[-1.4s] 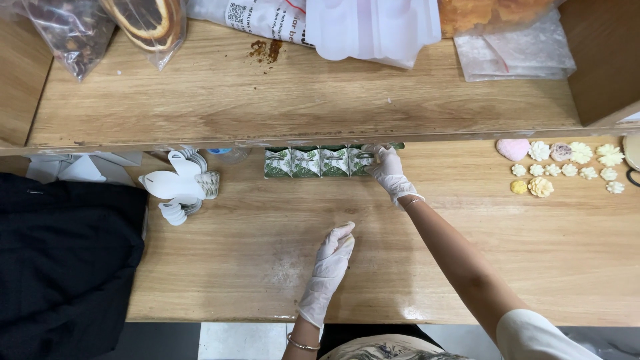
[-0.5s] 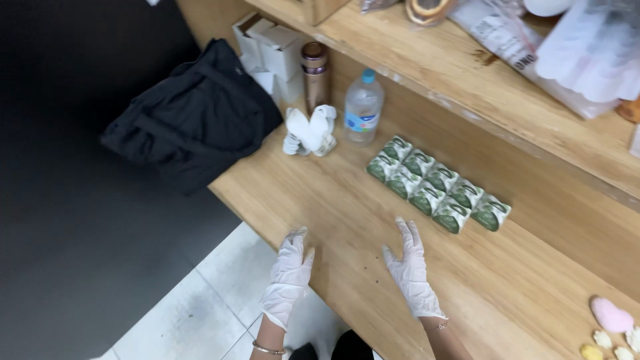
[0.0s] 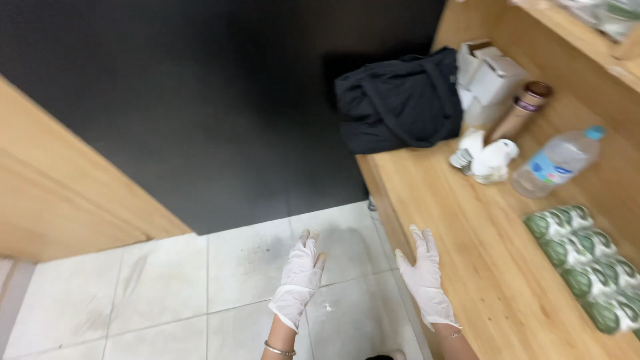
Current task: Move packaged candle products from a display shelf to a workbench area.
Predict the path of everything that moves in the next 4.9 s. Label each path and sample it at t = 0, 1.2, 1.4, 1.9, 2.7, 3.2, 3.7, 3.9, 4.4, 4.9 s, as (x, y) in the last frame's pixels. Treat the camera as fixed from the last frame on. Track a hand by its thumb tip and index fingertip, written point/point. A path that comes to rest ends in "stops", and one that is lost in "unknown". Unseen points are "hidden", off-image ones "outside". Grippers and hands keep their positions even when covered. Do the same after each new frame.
left hand: (323, 256)/(315, 231) outside outside outside unknown
right hand: (398, 253)/(413, 226) outside outside outside unknown

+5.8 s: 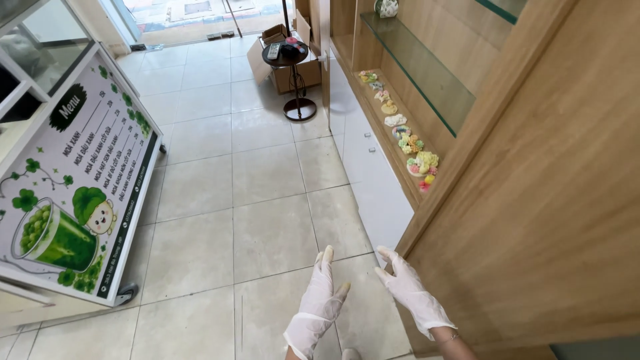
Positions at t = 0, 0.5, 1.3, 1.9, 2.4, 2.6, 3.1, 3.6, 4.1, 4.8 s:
green and white leaf-print candle box: (387, 8) (387, 8) (387, 8) (386, 7) (380, 15) (371, 14) (350, 4) stops
left hand: (347, 285)/(326, 248) (324, 173)/(320, 159) (325, 79)/(325, 64) (333, 56)/(335, 52) (336, 28)/(342, 12) (340, 18)/outside (349, 9)/outside outside/(361, 6) (348, 8)/(359, 10) outside/(354, 7)
right hand: (378, 269)/(382, 249) (345, 171)/(350, 157) (365, 36)/(373, 27) (385, 12)/outside (385, 12)/(392, 9) (380, 6)/(386, 11) (367, 6)/(364, 16) outside/(365, 9) (350, 5)/(366, 5) outside

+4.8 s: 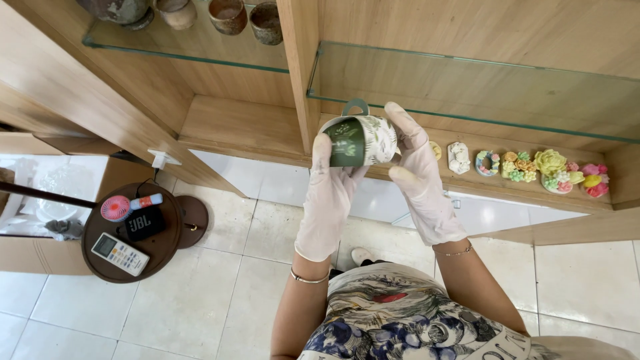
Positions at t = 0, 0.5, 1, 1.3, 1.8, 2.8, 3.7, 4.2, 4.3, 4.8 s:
green and white leaf-print candle box: (358, 139) (380, 157) (517, 224) outside outside outside outside outside outside hidden
left hand: (318, 140)/(340, 121) (368, 154)/(396, 147) (486, 227)/(513, 250) (594, 286)/(628, 339) outside outside outside outside outside outside
right hand: (385, 171)/(390, 111) (445, 186)/(434, 143) (548, 210)/(518, 202) outside outside outside outside outside outside unknown

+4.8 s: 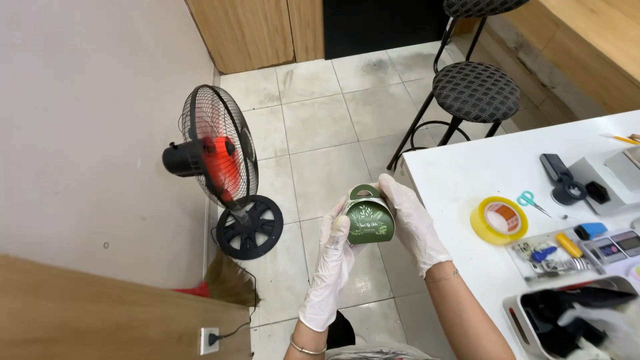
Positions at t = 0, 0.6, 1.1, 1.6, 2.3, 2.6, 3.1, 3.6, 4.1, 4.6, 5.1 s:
green and white leaf-print candle box: (368, 217) (336, 48) outside outside outside outside outside outside outside outside outside
left hand: (339, 220)/(342, 200) (320, 52)/(331, 57) outside outside outside outside outside outside outside outside outside
right hand: (384, 176)/(363, 190) (358, 31)/(342, 44) outside outside outside outside outside outside outside stops

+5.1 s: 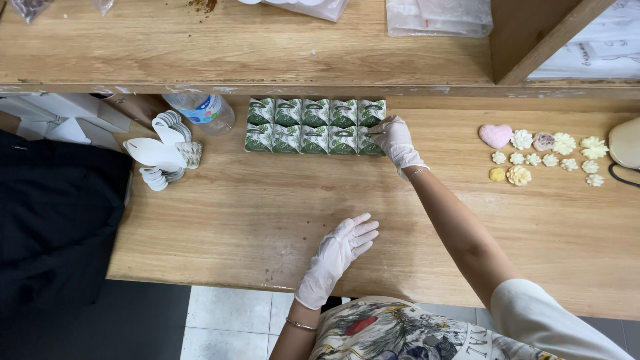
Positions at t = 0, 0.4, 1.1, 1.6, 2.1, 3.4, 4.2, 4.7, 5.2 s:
left hand: (346, 220)/(367, 217) (348, 221)/(367, 217) (307, 253)/(313, 242) outside outside outside outside outside outside
right hand: (369, 132)/(374, 127) (380, 140)/(382, 126) (320, 238)/(311, 227) outside outside outside outside outside outside

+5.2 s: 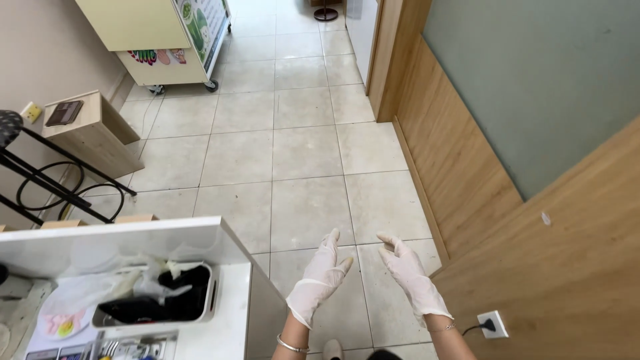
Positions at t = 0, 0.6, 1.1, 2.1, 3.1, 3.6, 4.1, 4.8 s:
left hand: (351, 259)/(334, 229) (361, 123)/(349, 108) (346, 70)/(340, 65) outside outside outside outside outside
right hand: (380, 250)/(380, 236) (380, 114)/(378, 108) (363, 61)/(362, 59) outside outside outside outside outside

